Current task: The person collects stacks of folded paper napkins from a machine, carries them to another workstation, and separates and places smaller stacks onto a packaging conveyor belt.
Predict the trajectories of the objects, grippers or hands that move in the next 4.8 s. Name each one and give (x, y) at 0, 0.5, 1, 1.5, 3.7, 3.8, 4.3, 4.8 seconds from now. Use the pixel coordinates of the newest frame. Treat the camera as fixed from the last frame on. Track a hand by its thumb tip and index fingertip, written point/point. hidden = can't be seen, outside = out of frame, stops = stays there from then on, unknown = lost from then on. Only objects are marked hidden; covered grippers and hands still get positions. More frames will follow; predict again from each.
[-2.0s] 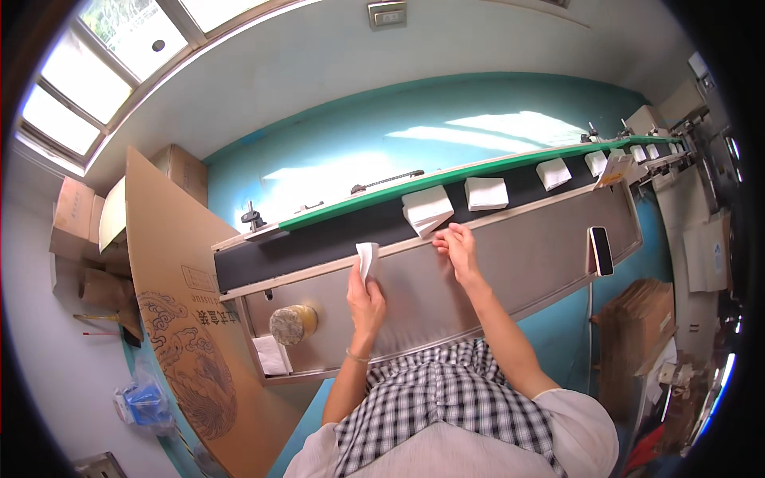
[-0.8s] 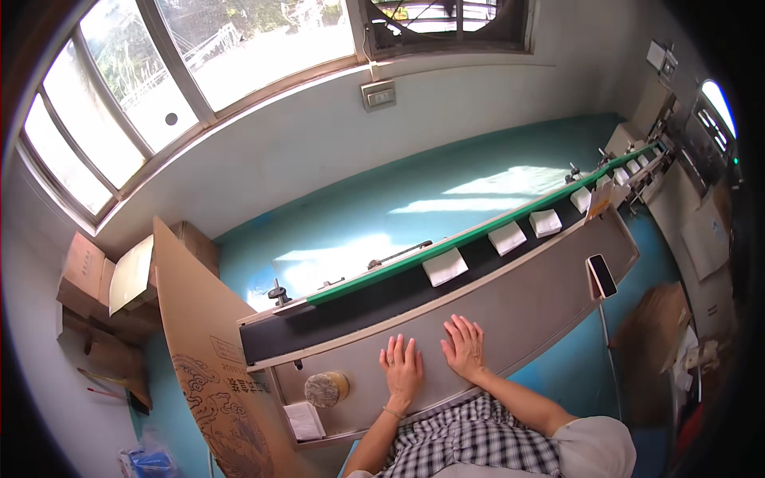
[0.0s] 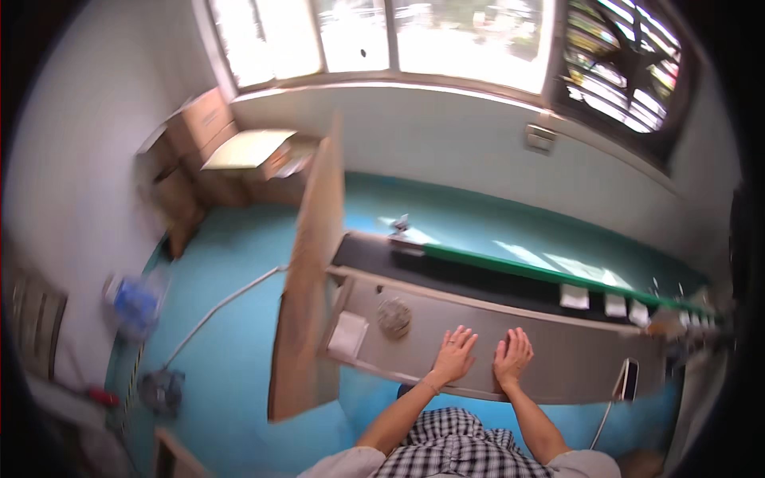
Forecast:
left hand: (473, 355)/(475, 336) (467, 434)/(457, 411) outside outside unknown
right hand: (504, 343)/(513, 331) (514, 323)/(523, 310) (533, 321)/(538, 314) (398, 442)/(402, 438) unknown

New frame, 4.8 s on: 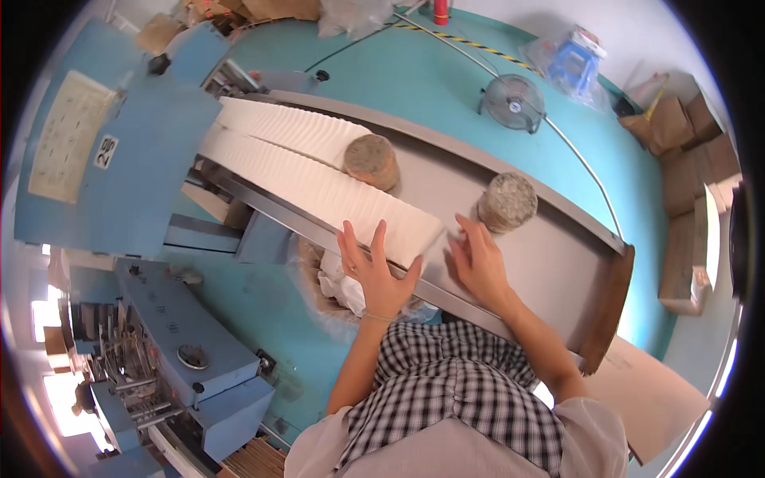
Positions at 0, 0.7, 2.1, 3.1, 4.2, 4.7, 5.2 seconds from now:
long row of folded white napkins: (335, 197) (332, 199) (368, 220) (488, 286) (476, 264) (483, 273) (487, 277)
gray-topped cylindrical weight: (507, 202) (507, 202) (507, 202) (503, 206) (316, 178) (279, 163) (266, 162)
left hand: (419, 261)/(382, 225) (264, 159)/(236, 169) (301, 159)/(289, 153) (428, 248)/(408, 222) (448, 244)/(424, 217) (451, 246)/(427, 219) (427, 254)/(406, 222)
right hand: (451, 252)/(456, 222) (415, 283)/(433, 241) (442, 251)/(461, 228) (527, 235)/(530, 190) (321, 189)/(300, 168) (271, 167)/(256, 151) (521, 190)/(531, 178)

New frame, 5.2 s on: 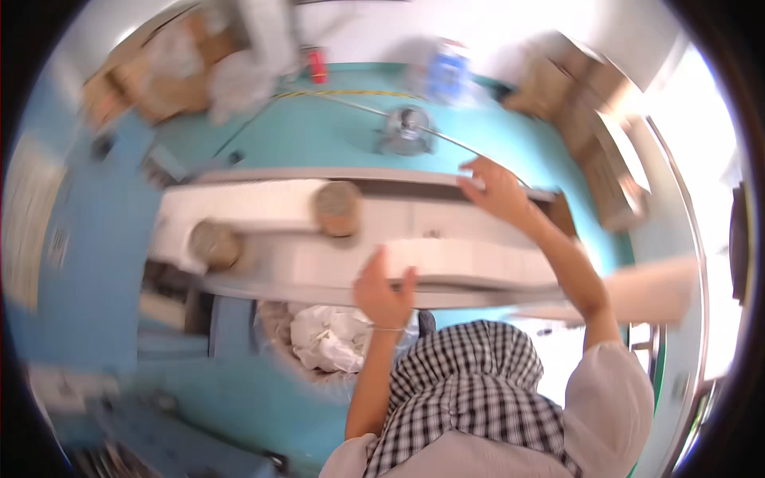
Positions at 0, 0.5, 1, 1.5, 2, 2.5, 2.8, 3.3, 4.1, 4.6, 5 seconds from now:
long row of folded white napkins: (469, 263) (496, 271) (500, 268) (523, 258) (689, 352) (652, 407) (607, 429) (598, 417) (618, 405) (615, 398) (623, 403)
left hand: (410, 268)/(381, 249) (446, 290)/(419, 236) (453, 284)/(439, 228) (457, 274)/(435, 226) (651, 294)/(695, 270) (652, 389)/(674, 376) (613, 411)/(630, 399) (622, 383)/(631, 363) (629, 371)/(636, 362) (608, 444)/(619, 441) (611, 442)/(615, 439)
right hand: (465, 185)/(468, 174) (561, 275)/(582, 247) (537, 297)/(556, 246) (548, 288)/(568, 252) (666, 359)/(690, 355) (625, 448)/(637, 459) (588, 457)/(599, 466) (596, 456)/(599, 462) (607, 443)/(604, 447) stops

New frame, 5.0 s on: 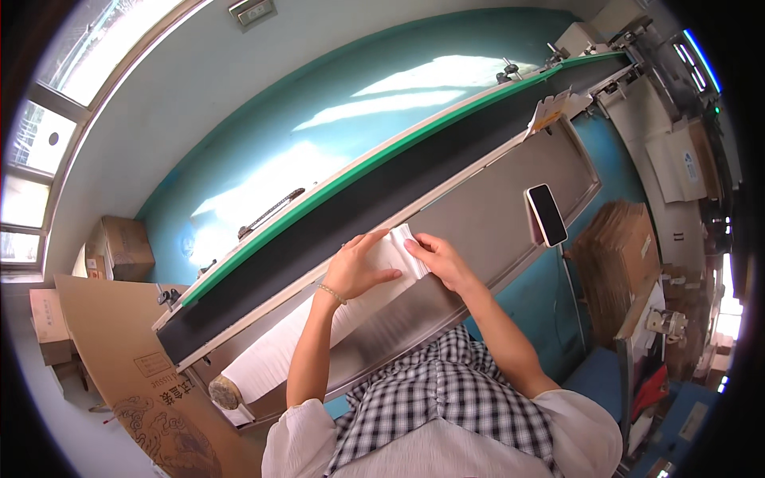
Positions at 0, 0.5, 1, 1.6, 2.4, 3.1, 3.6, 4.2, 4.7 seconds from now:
long row of folded white napkins: (313, 325) (297, 340) (298, 333) (294, 340) (291, 343) (289, 342) (287, 343) (285, 347) (281, 349)
small white napkin stack: (408, 251) (589, 120) stops
small white napkin stack: hidden (366, 267) (360, 270) (494, 132) stops
small white napkin stack: hidden hidden hidden (373, 271) (360, 276) (535, 102) stops
small white napkin stack: hidden hidden hidden hidden hidden (324, 324) (336, 312) (457, 158) (457, 158)
small white napkin stack: hidden hidden hidden hidden hidden hidden hidden (343, 309) (414, 184)
left hand: (399, 275)/(384, 231) (394, 280)/(378, 239) (390, 285)/(375, 240) (381, 290)/(364, 244) (381, 290)/(360, 251) (380, 289)/(365, 242) (374, 294)/(354, 253) (370, 299)/(347, 253) (363, 304)/(340, 258)
right hand: (404, 248)/(402, 245) (387, 253)/(390, 242) (400, 250)/(394, 252) (387, 252)/(383, 247) (381, 258)/(382, 248) (383, 255)/(383, 252) (387, 267)/(387, 260) (376, 266)/(377, 264) (355, 268)/(358, 262)

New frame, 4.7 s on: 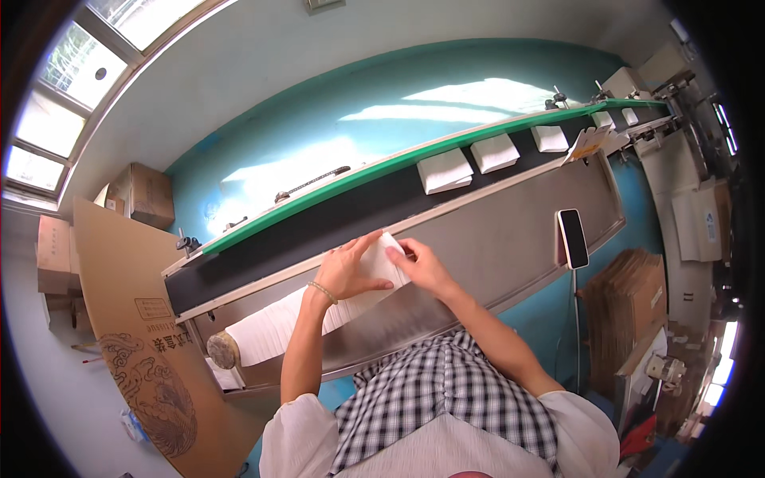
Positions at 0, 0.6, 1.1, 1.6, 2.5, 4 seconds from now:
long row of folded white napkins: (296, 315) (295, 319) (290, 320) (285, 321) stops
small white napkin stack: (392, 257) (462, 150) stops
small white napkin stack: hidden hidden (400, 225) (443, 169) stops
small white napkin stack: hidden hidden hidden (387, 267) (400, 186) (400, 186)
left hand: (390, 287)/(377, 238) (391, 286)/(375, 242) (382, 289)/(367, 247) (376, 292)/(359, 253) (366, 296)/(349, 258) (353, 283)/(335, 269)
right hand: (389, 250)/(390, 248) (404, 228)/(407, 225) (406, 233)/(404, 234) (387, 273)/(388, 265) (370, 243)/(373, 242) (441, 178)/(453, 165)

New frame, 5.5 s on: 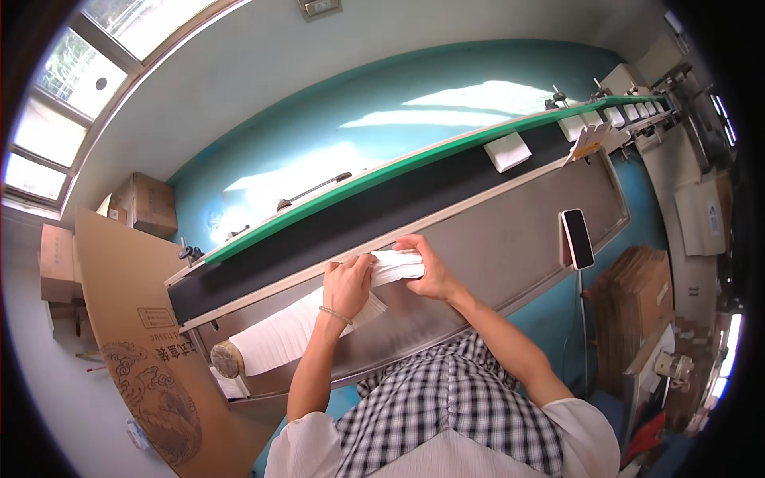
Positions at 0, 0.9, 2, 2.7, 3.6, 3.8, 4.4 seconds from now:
long row of folded white napkins: (293, 331) (282, 336) (270, 336) (262, 337) (283, 327) (285, 337) (285, 338)
small white napkin stack: (394, 265) (458, 177) (458, 177) (458, 177) (458, 177) hidden hidden
small white napkin stack: hidden (387, 315) (278, 256) stops
small white napkin stack: hidden hidden hidden (310, 306) (374, 206) stops
small white napkin stack: hidden hidden hidden hidden (352, 229) (366, 209) (366, 209)
small white napkin stack: hidden hidden hidden hidden hidden (325, 300) (360, 211)
left hand: (369, 269)/(373, 263) (380, 307)/(360, 249) (356, 313)/(338, 273) (343, 316)/(329, 270) (334, 319)/(320, 279) (332, 320)/(317, 278) (326, 324)/(312, 283)
right hand: (409, 277)/(401, 243) (385, 275)/(391, 261) (367, 269)/(372, 261) (353, 291)/(355, 288) (359, 250)/(360, 249) (333, 291)/(338, 282) (331, 287)/(337, 279)

